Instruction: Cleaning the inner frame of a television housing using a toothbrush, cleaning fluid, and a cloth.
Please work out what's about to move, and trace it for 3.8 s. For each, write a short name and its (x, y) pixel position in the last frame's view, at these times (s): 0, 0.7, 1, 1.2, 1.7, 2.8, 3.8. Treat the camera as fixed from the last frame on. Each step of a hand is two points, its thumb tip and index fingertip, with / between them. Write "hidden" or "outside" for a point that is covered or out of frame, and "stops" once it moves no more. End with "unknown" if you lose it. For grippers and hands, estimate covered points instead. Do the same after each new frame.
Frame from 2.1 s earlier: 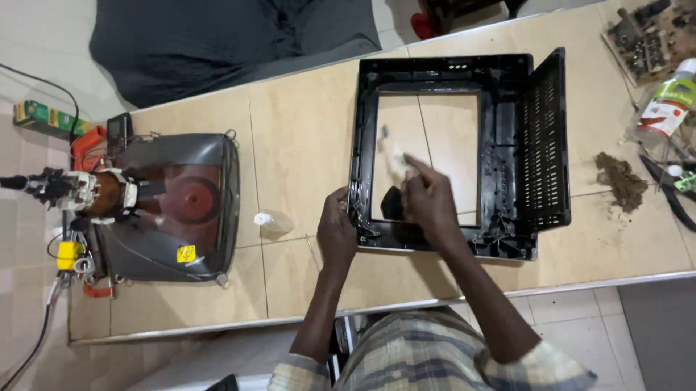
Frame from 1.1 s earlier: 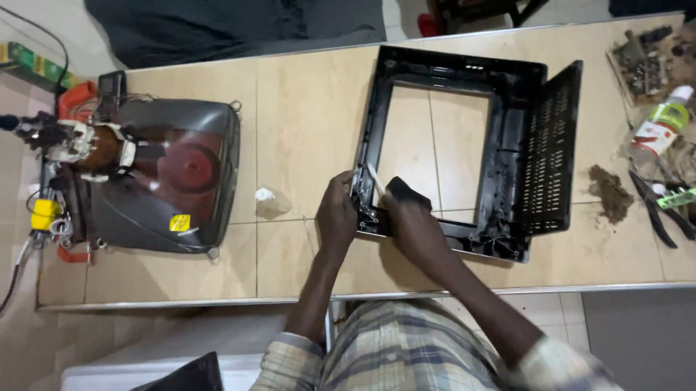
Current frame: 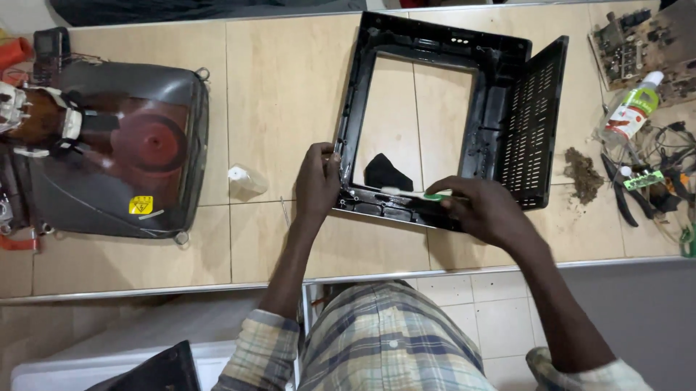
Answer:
black plastic television housing frame: (446, 124) (447, 124) (443, 122) (440, 127) (426, 127) (452, 164) (420, 162)
green and white toothbrush: (420, 195) (398, 194) (429, 193) (449, 193) (463, 171) (570, 198) (492, 158)
left hand: (336, 154)/(333, 146) (338, 153)/(336, 149) (336, 150)/(332, 147) (334, 153)/(332, 149) (336, 165)/(330, 148) (355, 124)/(341, 97) (451, 80)/(453, 9)
right hand: (444, 205)/(426, 193) (423, 206)/(411, 197) (464, 164)/(464, 162) (448, 165)/(442, 173) (515, 177)/(476, 159) (531, 214)/(531, 213) (499, 189)/(495, 166)

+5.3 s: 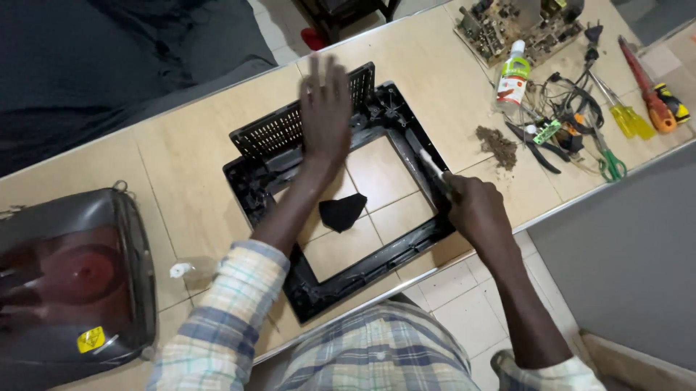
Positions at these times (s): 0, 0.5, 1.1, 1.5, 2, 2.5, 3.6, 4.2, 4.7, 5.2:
black plastic television housing frame: (348, 195) (338, 185) (337, 184) (342, 184) (337, 187) stops
green and white toothbrush: (437, 171) (425, 164) (426, 158) (421, 162) (443, 187) (436, 186) (439, 162) (430, 159) (442, 169) (419, 167)
left hand: (318, 111)/(339, 64) (420, 183)/(385, 131) (415, 183)/(385, 131) (414, 184)/(385, 132) (413, 185)/(383, 132) (412, 187)/(382, 131) (412, 188)/(382, 132) (409, 187)/(380, 131) (407, 186)/(380, 132) (404, 181)/(379, 130)
right hand: (461, 202)/(443, 178) (426, 190)/(423, 168) (437, 177)/(426, 170) (414, 182)/(421, 178) (452, 209)/(450, 186) (440, 215)/(438, 190) (452, 189)/(446, 166) (447, 193)/(438, 164) (458, 187)/(448, 173) (406, 187)/(414, 173)

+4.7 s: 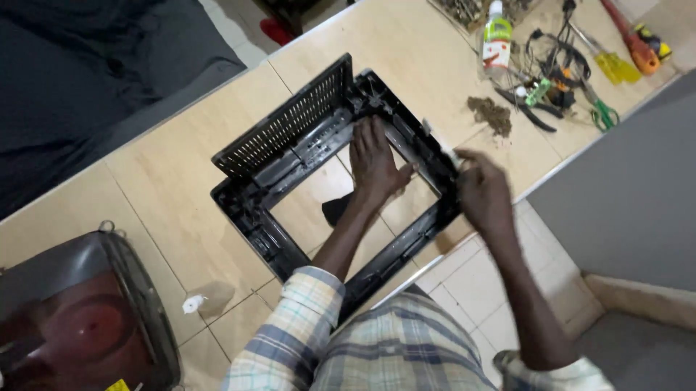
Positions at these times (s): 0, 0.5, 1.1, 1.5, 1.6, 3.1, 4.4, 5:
green and white toothbrush: (448, 150) (423, 152) (477, 127) (457, 127) (452, 125) (450, 126) (479, 158) (466, 148)
right hand: (468, 166)/(454, 153) (413, 175)/(418, 158) (488, 132)/(495, 124) (463, 105)/(460, 120) (451, 100)/(452, 119) (464, 108)/(455, 121) (490, 145)/(485, 155) (469, 136)/(468, 146)

